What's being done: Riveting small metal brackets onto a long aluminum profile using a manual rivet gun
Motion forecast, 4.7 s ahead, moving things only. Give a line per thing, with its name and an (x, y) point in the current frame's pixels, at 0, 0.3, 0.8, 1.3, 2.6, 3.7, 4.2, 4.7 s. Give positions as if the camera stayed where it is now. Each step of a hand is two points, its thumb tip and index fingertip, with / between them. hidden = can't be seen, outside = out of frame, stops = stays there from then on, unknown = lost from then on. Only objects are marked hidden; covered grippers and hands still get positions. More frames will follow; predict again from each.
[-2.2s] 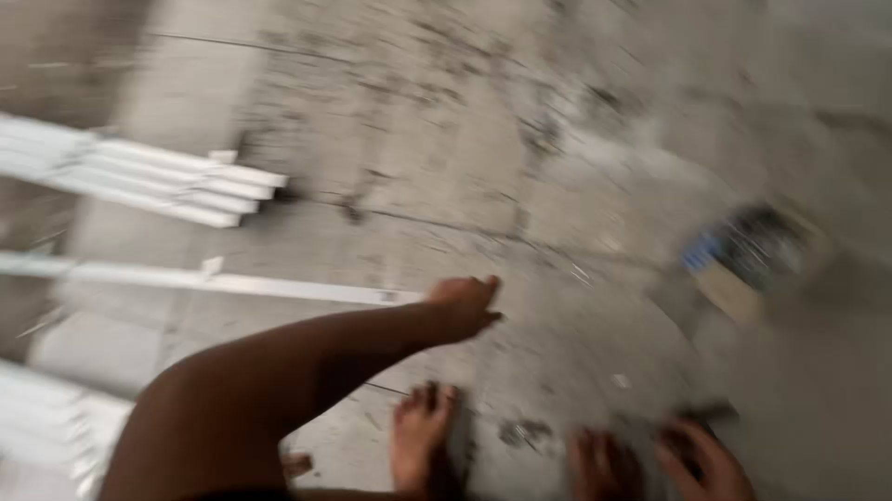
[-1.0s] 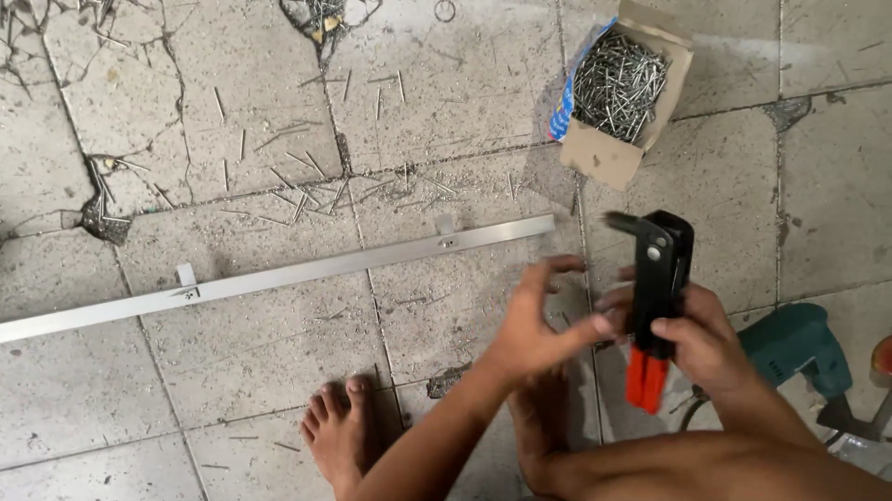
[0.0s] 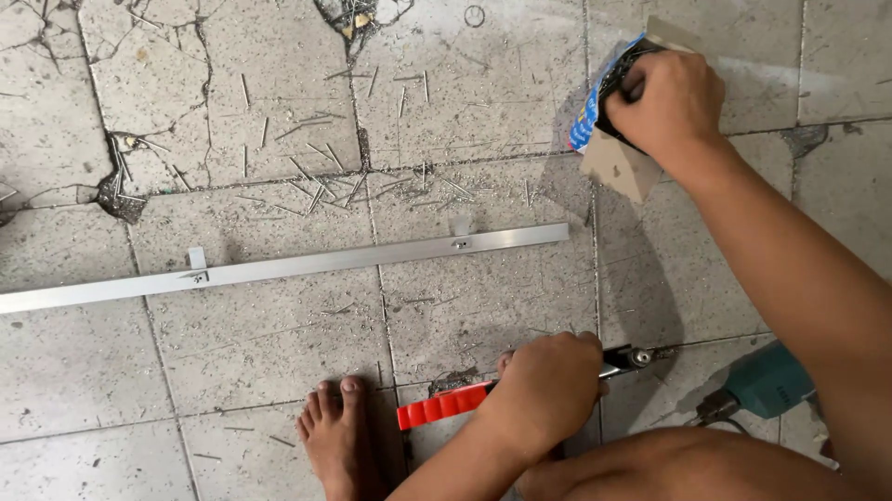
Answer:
long aluminum profile with brackets: (286, 266) (286, 266) (286, 266) (286, 266) (286, 266) (298, 261) (308, 259) (312, 244)
black rivet gun with red handles: (523, 385) (505, 369) (494, 345) (631, 278) (532, 281) (545, 302) (540, 289) (615, 299)
small silver rivet: hidden hidden (601, 276) hidden (434, 249) (433, 238) (455, 239) (459, 222)
left hand: (602, 392)/(581, 362) (582, 363)/(560, 336) (557, 334)/(538, 319) (643, 284)/(608, 245) (500, 252)/(517, 266) (502, 262)/(517, 273) (506, 260)/(528, 272) (616, 340)/(618, 287)
right hand: (620, 93)/(625, 91) (656, 140)/(657, 151) (606, 279)/(605, 271) (586, 376)/(584, 323) (563, 332)/(579, 315) (612, 373)/(578, 324) (574, 323)/(588, 322) (702, 362)/(670, 330)

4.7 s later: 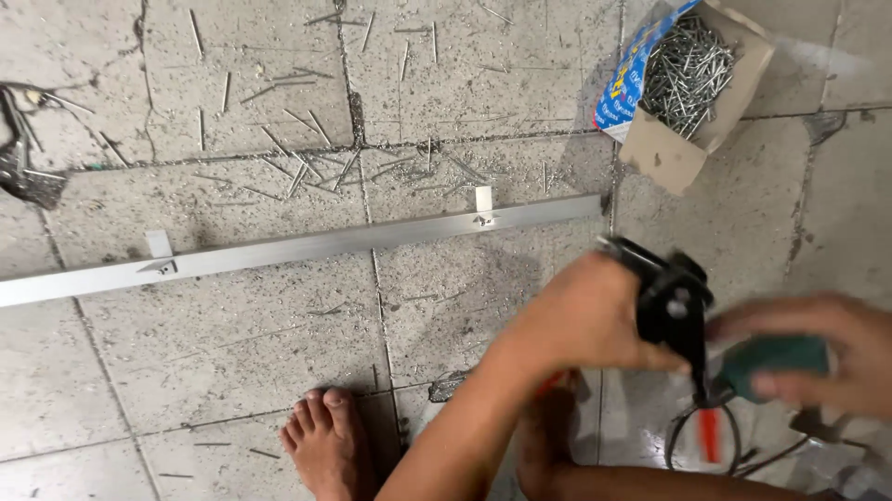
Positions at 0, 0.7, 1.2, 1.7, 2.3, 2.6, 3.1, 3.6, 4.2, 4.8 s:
long aluminum profile with brackets: (304, 246) (314, 273) (311, 265) stops
black rivet gun with red handles: (673, 320) (661, 373) (665, 378) (654, 374) (665, 363) (655, 362) (606, 286) (583, 283) stops
small silver rivet: hidden hidden hidden hidden (658, 303) (633, 308) (501, 253) (480, 253) (484, 247) (486, 244)
left hand: (676, 369)/(675, 306) (643, 385)/(626, 367) (660, 420)/(628, 369) (648, 413)/(617, 368) (648, 392)/(633, 345) (641, 391)/(632, 337) (621, 268)/(592, 285) (556, 247)/(568, 257) (574, 236)/(574, 252) (561, 243)/(569, 259)
right hand: (748, 381)/(707, 341) (567, 248)/(578, 242) (661, 119)/(658, 101) (709, 112)/(712, 108) (649, 299)/(650, 305) (640, 308)/(635, 308) (615, 373)/(640, 369) (619, 342)/(647, 336) (599, 336)/(631, 345) (604, 343)/(623, 346)

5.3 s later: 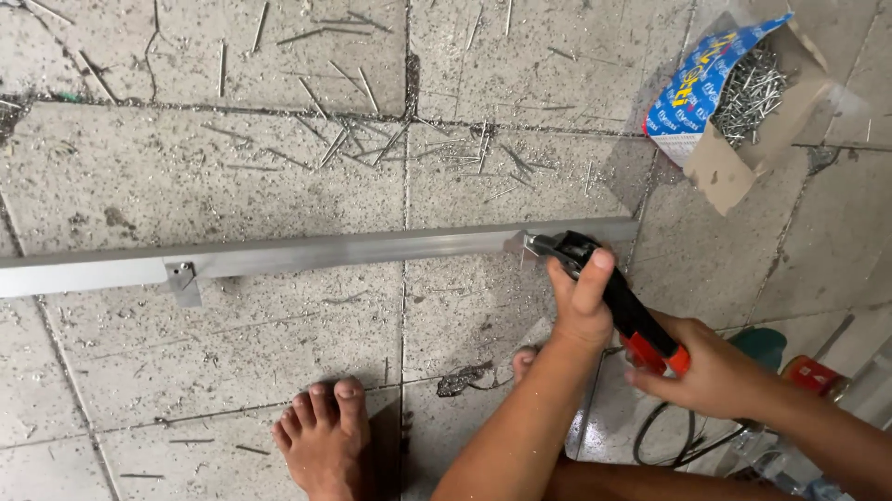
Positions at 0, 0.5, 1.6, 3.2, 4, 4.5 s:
long aluminum profile with brackets: (323, 252) (333, 248) (448, 278) stops
black rivet gun with red handles: (616, 295) (620, 307) (760, 312) (743, 371) (737, 374) (726, 379)
small silver rivet: (528, 241) (548, 249) (763, 299) stops
left hand: (606, 255)/(597, 267) (604, 261)/(598, 275) (875, 324)/(805, 326) (746, 419)/(713, 359) (734, 420)/(691, 368) (710, 406)/(695, 357)
right hand: (624, 374)/(637, 358) (671, 383)/(686, 381) (701, 365)/(723, 379) (690, 131)/(680, 116) (827, 194)/(809, 166) (794, 325)/(767, 307)

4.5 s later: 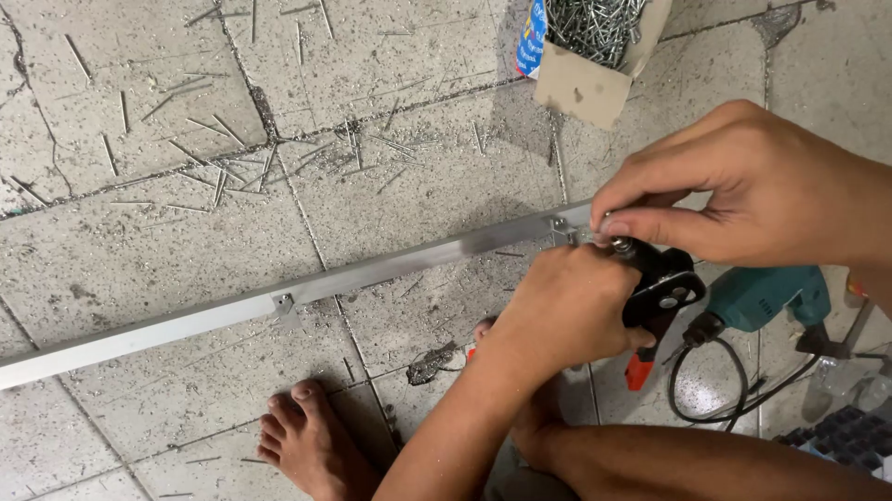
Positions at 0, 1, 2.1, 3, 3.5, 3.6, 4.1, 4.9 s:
long aluminum profile with brackets: (341, 281) (276, 294) (347, 264) (347, 264) (346, 260) (354, 266) (360, 262) (378, 246)
black rivet gun with red handles: (655, 306) (635, 232) (549, 260) (536, 247) (570, 258) (554, 254) (584, 251) (554, 196)
small silver rivet: (559, 224) (559, 224) (559, 224) (559, 224) (584, 207) (589, 204) (608, 190) (642, 167)
small silver rivet: (606, 223) (521, 174) (446, 238) (437, 241) (438, 240) (445, 241) (453, 238) (480, 218)
left hand: (644, 339)/(619, 292) (478, 248)/(492, 217) (493, 239)/(541, 233) (481, 237)/(528, 222) (485, 243)/(532, 242) (484, 243)/(536, 239) (504, 232)/(542, 234) (507, 176)/(553, 181)
right hand: (618, 231)/(591, 220) (648, 336)/(624, 271) (614, 291)/(594, 285) (600, 275)/(609, 269) (702, 304)/(653, 263) (642, 307)/(614, 272) (716, 294)/(652, 254) (608, 253)/(633, 247)

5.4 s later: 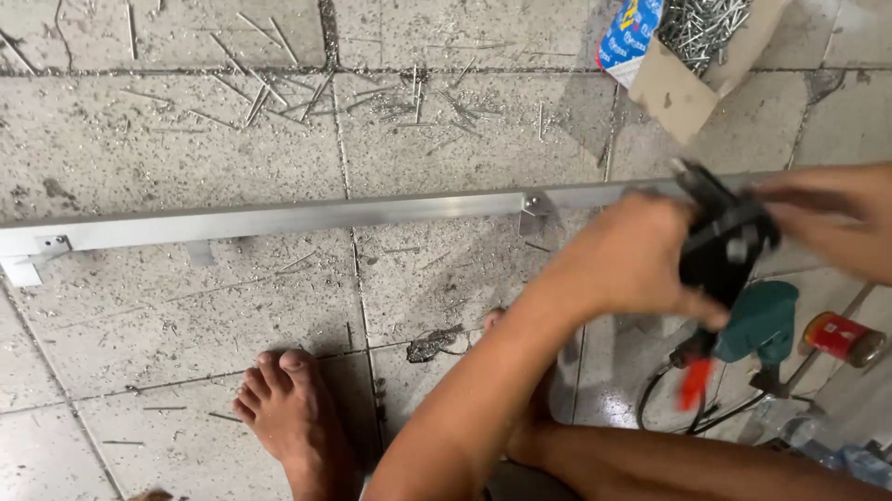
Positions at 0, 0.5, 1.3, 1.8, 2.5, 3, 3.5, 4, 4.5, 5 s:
long aluminum profile with brackets: (411, 210) (446, 205) (455, 185) stops
black rivet gun with red handles: (718, 264) (691, 342) (681, 318) (651, 276) (649, 273) (657, 293) (659, 285) (587, 264) (600, 252) (604, 240)
small silver rivet: hidden hidden hidden hidden hidden (756, 202) (633, 197) (564, 187) (559, 180) (551, 174)
left hand: (713, 330)/(705, 249) (682, 386)/(659, 320) (678, 370)/(642, 316) (649, 321)/(621, 274) (641, 299)/(633, 239) (645, 322)/(636, 271) (747, 288)/(695, 290) (624, 244)/(609, 238) (632, 224)/(622, 234) (610, 200)/(612, 220)
right hand: (758, 232)/(740, 212) (651, 180)/(628, 172) (748, 75)/(736, 65) unknown

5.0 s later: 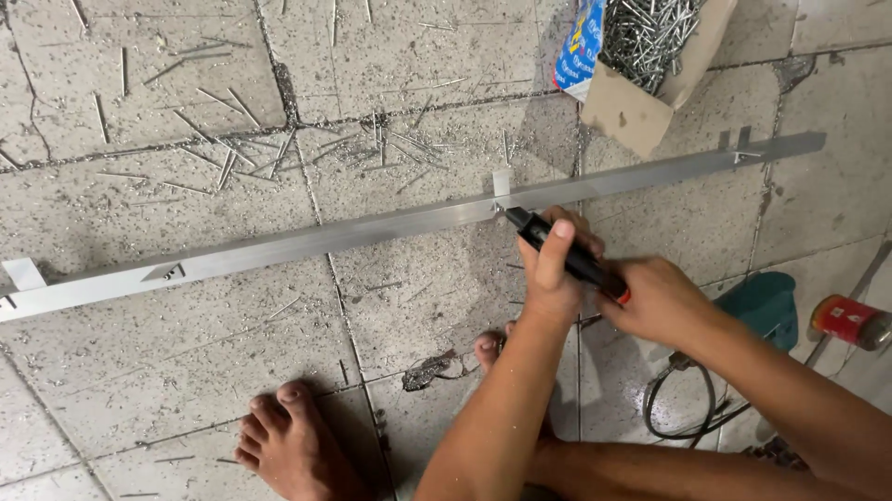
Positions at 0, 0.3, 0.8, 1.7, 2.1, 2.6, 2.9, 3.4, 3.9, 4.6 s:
long aluminum profile with brackets: (418, 221) (418, 217) (408, 219) (412, 215) (361, 221) (369, 233) (407, 237) stops
black rivet gun with red handles: (574, 257) (587, 265) (606, 278) (681, 250) (684, 372) (679, 361) (659, 352) (636, 339) (640, 345) (554, 292)
small silver rivet: (500, 209) (501, 197) (491, 196) (512, 195) (517, 196) (663, 179) (692, 183) stops
small silver rivet: hidden hidden hidden hidden hidden hidden hidden hidden (614, 273) (462, 245)
left hand: (568, 222)/(576, 239) (575, 217)/(573, 233) (573, 219)/(572, 229) (713, 312)/(696, 230) (671, 423)/(644, 357) (665, 415)/(638, 352) (657, 400)/(617, 346) (632, 385)/(594, 335) (629, 389)/(609, 328) (568, 270)/(544, 285)
right hand: (603, 310)/(620, 303) (618, 350)/(599, 287) (662, 352)/(633, 313) (726, 360)/(705, 321) (604, 198)/(592, 155) (729, 179)/(737, 147) (706, 64)/(703, 33) (676, 99)/(660, 80) (614, 287)/(562, 258) (573, 361)/(577, 328)

